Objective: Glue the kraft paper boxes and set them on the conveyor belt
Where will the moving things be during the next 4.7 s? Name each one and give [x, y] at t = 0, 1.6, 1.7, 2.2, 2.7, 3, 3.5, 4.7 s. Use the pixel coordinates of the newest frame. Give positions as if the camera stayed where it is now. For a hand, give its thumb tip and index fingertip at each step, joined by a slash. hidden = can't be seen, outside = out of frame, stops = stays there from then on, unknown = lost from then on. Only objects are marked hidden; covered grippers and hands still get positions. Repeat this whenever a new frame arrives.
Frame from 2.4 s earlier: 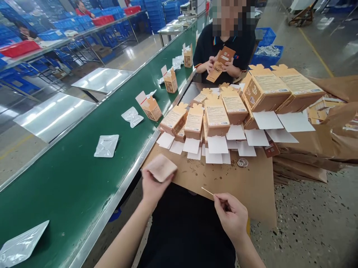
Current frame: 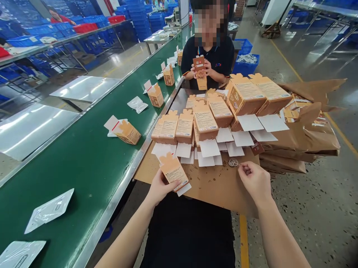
thin wooden glue stick: [238, 165] [213, 192] [211, 191] [214, 186] [220, 187] [247, 178] [238, 165] [213, 194]
kraft paper box: [173, 170] [113, 170] [99, 167] [136, 113] stops
kraft paper box: hidden [158, 116] [158, 116] [158, 116] [157, 117] [129, 121] [175, 174] [184, 182]
left hand: [180, 181]/[172, 170] [133, 172]/[111, 172] [121, 170]/[97, 171] [117, 162]/[88, 160] [146, 112]/[144, 110] [133, 126]/[132, 127] [183, 183]/[173, 172] [190, 191]/[181, 178]
right hand: [239, 164]/[240, 170] [219, 195]/[218, 199] [217, 193]/[217, 198] [220, 191]/[221, 195] [227, 193]/[226, 194] [254, 183]/[250, 185] [240, 165]/[240, 171] [220, 197]/[218, 204]

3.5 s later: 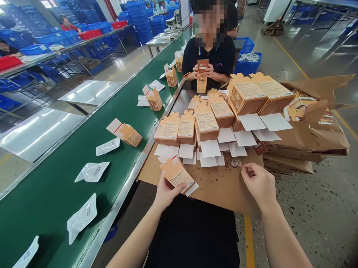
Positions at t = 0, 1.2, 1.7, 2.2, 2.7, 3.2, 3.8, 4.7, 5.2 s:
thin wooden glue stick: [241, 165] [215, 195] [212, 192] [244, 194] [246, 188] [240, 165] [195, 188] [213, 193] [209, 186]
kraft paper box: [177, 174] [186, 182] [113, 167] [150, 99] stops
kraft paper box: hidden hidden [158, 120] [158, 120] [159, 141] [159, 171] [174, 171] [162, 178] [108, 161]
left hand: [185, 184]/[175, 173] [193, 192]/[183, 179] [133, 170]/[115, 165] [119, 167]/[93, 167] unknown
right hand: [242, 165]/[243, 171] [222, 198]/[220, 205] [219, 196]/[219, 200] [246, 198]/[248, 201] [254, 196]/[253, 198] [240, 163]/[242, 170] [200, 189]/[198, 197] [219, 195]/[218, 200] [215, 190]/[216, 193]

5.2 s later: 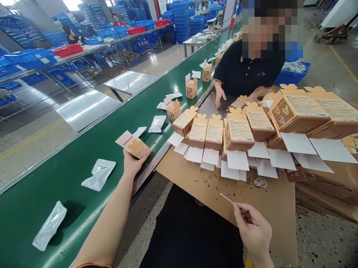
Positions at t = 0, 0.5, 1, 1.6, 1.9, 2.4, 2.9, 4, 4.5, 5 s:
thin wooden glue stick: [228, 199] [250, 205] [280, 194] [254, 194] [208, 197] [230, 204] [227, 203] [284, 197] [270, 186] [220, 198]
kraft paper box: [136, 147] [216, 69] stops
kraft paper box: [185, 121] [185, 121] [155, 131] [191, 170] [195, 174] [201, 185] [136, 156] [202, 83] stops
kraft paper box: [198, 130] [198, 130] [198, 130] [198, 130] [198, 130] [198, 130] [198, 130] [198, 141] [184, 173] [194, 167]
left hand: [149, 155]/[131, 147] [171, 123]/[168, 119] [163, 142]/[155, 131] [198, 180]/[188, 167] [200, 182]/[189, 170] [205, 196]/[196, 179] [151, 162]/[133, 157] [189, 144]/[191, 140] [182, 181]/[177, 167] [192, 177]/[184, 162]
right hand: [235, 205]/[233, 208] [259, 215]/[257, 218] [289, 200]/[283, 205] [259, 200]/[255, 202] [214, 198]/[209, 205] [237, 209]/[233, 214] [233, 209]/[232, 213] [296, 206]/[289, 208] [272, 186]/[272, 193] [230, 203]/[226, 208]

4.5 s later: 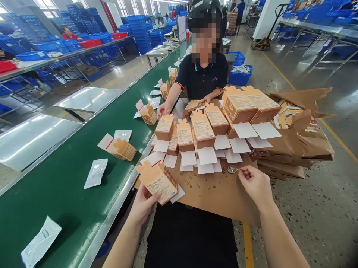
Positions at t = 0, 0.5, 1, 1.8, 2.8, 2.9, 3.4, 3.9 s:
thin wooden glue stick: [237, 170] [200, 195] [196, 194] [201, 196] [241, 184] [240, 176] [232, 175] [191, 192]
kraft paper box: [158, 182] [168, 174] [172, 179] [93, 179] [114, 156] stops
kraft paper box: [164, 127] [164, 127] [164, 127] [164, 127] [151, 139] [149, 141] [171, 173] [173, 175]
left hand: [161, 191]/[156, 178] [172, 183]/[163, 171] [178, 192]/[167, 176] [118, 181]/[98, 178] unknown
right hand: [238, 170]/[240, 176] [209, 196]/[206, 202] [203, 195]/[201, 202] [207, 199]/[207, 204] [247, 190]/[245, 193] [247, 181]/[245, 185] [235, 179]/[236, 183] [196, 192]/[194, 200]

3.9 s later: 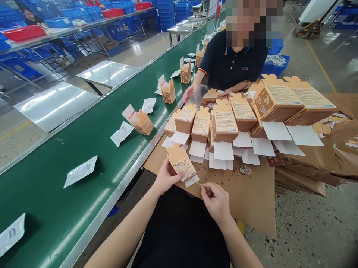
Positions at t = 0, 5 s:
thin wooden glue stick: [199, 184] [254, 177]
kraft paper box: [182, 163] [184, 75]
right hand: [204, 185]/[201, 192] [262, 183]/[258, 187]

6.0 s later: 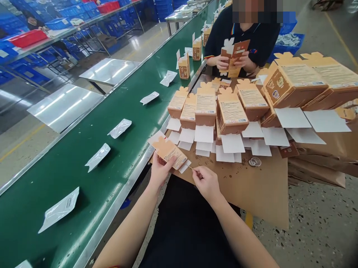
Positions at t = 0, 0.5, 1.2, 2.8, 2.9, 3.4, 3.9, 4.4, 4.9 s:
thin wooden glue stick: [191, 168] [199, 174] [206, 186] [272, 186] [274, 176] [265, 165] [201, 181] [215, 186] [217, 191]
kraft paper box: [170, 153] [174, 157] [135, 147] [136, 104] stops
kraft paper box: hidden hidden hidden [175, 95] [159, 100] [184, 158] [185, 157] [189, 170] [144, 150]
left hand: [175, 156]/[166, 148] [183, 165]/[171, 154] [149, 151]/[132, 145] [174, 95]/[168, 98] [158, 103]/[159, 102] [188, 166]/[179, 152] [191, 166]/[182, 154] [195, 179]/[184, 164] [160, 155]/[139, 148]
right hand: [195, 170]/[192, 176] [205, 177]/[202, 184] [214, 190]/[212, 196] [280, 195]/[275, 196] [284, 185]/[276, 186] [269, 169]/[265, 173] [206, 183]/[203, 190] [223, 190]/[220, 198] [225, 197]/[222, 202]

